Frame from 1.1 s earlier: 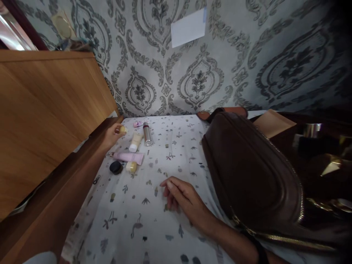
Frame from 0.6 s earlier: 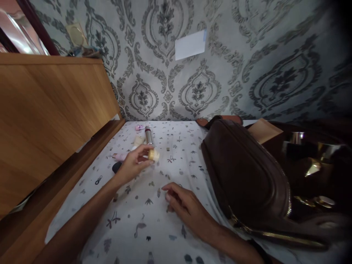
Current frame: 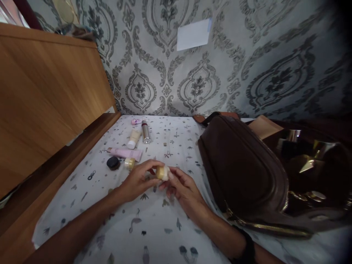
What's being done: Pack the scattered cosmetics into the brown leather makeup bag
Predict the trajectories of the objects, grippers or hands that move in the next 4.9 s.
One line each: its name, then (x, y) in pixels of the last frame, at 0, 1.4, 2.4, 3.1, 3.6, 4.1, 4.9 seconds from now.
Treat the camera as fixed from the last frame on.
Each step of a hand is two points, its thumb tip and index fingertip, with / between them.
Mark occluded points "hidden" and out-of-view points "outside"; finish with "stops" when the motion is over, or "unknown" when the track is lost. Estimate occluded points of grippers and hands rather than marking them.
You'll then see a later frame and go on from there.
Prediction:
small cream jar with gold lid: (163, 173) (164, 172) (161, 170) (161, 171) (162, 172) (169, 165) (279, 157)
left hand: (162, 179)/(165, 167) (162, 177)/(164, 166) (158, 171)/(162, 162) (158, 172)/(162, 164) (163, 171)/(163, 165) (176, 170)/(172, 158) (311, 163)/(313, 160)
right hand: (168, 171)/(162, 170) (168, 174)/(165, 169) (165, 179)/(167, 169) (165, 179)/(167, 168) (164, 186)/(167, 171) (158, 186)/(163, 172) (154, 186)/(159, 170)

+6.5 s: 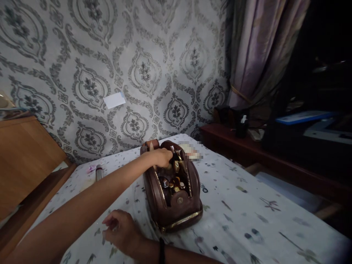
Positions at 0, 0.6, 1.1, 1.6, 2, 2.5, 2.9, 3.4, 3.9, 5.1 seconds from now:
small cream jar with gold lid: (77, 221) (77, 221) (77, 221) (77, 221) (77, 221) (80, 220) (83, 219) (87, 212) (105, 216) (109, 213)
left hand: (164, 167)/(165, 168) (161, 170)/(164, 174) (149, 163)/(160, 160) (101, 202)/(107, 197) (99, 207)/(105, 205) (72, 207)/(82, 201) (72, 228)/(87, 213) (83, 219)/(90, 203) (96, 223)/(104, 205) (97, 223)/(104, 207)
right hand: (104, 237)/(102, 227) (105, 236)/(102, 229) (105, 232)/(102, 230) (101, 225)/(103, 231) (97, 226)/(100, 232) (98, 227)/(100, 233) (100, 226)/(100, 233) (99, 225)/(100, 227) (98, 225)/(104, 214) (98, 221)/(106, 213)

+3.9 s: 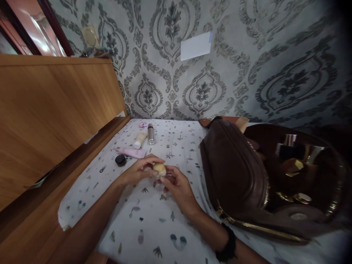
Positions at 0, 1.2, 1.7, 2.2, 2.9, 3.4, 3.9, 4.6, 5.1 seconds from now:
small cream jar with gold lid: (159, 170) (163, 169) (163, 170) (163, 170) (162, 171) (161, 166) (185, 151) (284, 148) (277, 148)
left hand: (159, 173)/(165, 163) (159, 174)/(163, 163) (160, 174)/(163, 164) (160, 172)/(164, 164) (160, 171)/(163, 165) (164, 166)/(164, 159) (195, 152)/(191, 144) (306, 149)/(308, 142) (299, 150)/(299, 145)
right hand: (160, 176)/(161, 168) (161, 173)/(163, 169) (159, 176)/(164, 169) (159, 177)/(164, 168) (160, 178)/(165, 168) (160, 183)/(164, 166) stops

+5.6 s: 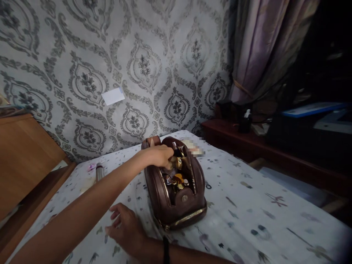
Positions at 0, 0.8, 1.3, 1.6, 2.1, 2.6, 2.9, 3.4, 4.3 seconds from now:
right hand: (106, 234)/(108, 213) (105, 234)/(107, 216) (106, 233)/(107, 214) (107, 231)/(108, 214) (106, 232)/(107, 214) (106, 232)/(107, 217) (106, 233)/(107, 218) (106, 233)/(107, 220) (110, 222)/(111, 229)

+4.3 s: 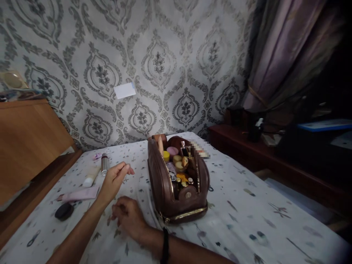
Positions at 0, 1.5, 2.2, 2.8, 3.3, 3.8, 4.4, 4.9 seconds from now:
silver bottle with red band: (105, 164) (101, 164) (114, 176) (115, 177) (111, 182) (103, 190) (105, 191) (109, 190)
left hand: (130, 164)/(132, 173) (106, 171)/(104, 169) (107, 182)/(110, 185) (111, 201)/(117, 189) (108, 194)/(117, 193) (103, 192)/(107, 190) stops
right hand: (113, 207)/(115, 213) (108, 206)/(111, 212) (117, 193)/(114, 190) (111, 196)/(112, 189) (109, 202)/(115, 191) (106, 203)/(111, 197) (109, 207)/(113, 198) (112, 203)/(116, 195)

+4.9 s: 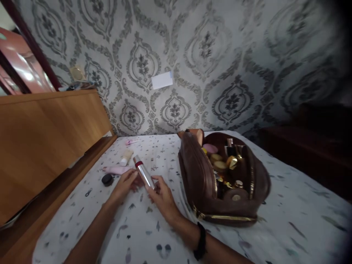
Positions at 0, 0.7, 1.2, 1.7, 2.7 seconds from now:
silver bottle with red band: (144, 174) (144, 182) (140, 185) (141, 186) (142, 192)
round black jar: (108, 180) (102, 180) (104, 180) (118, 173) (140, 180)
left hand: (139, 172)/(139, 175) (121, 170)/(124, 172) (110, 177)/(106, 177) (126, 173)/(122, 170) (141, 181)/(141, 172)
right hand: (146, 185)/(148, 180) (143, 192)/(146, 183) (141, 205)/(143, 189) (136, 207)/(144, 191) (144, 192)/(148, 177)

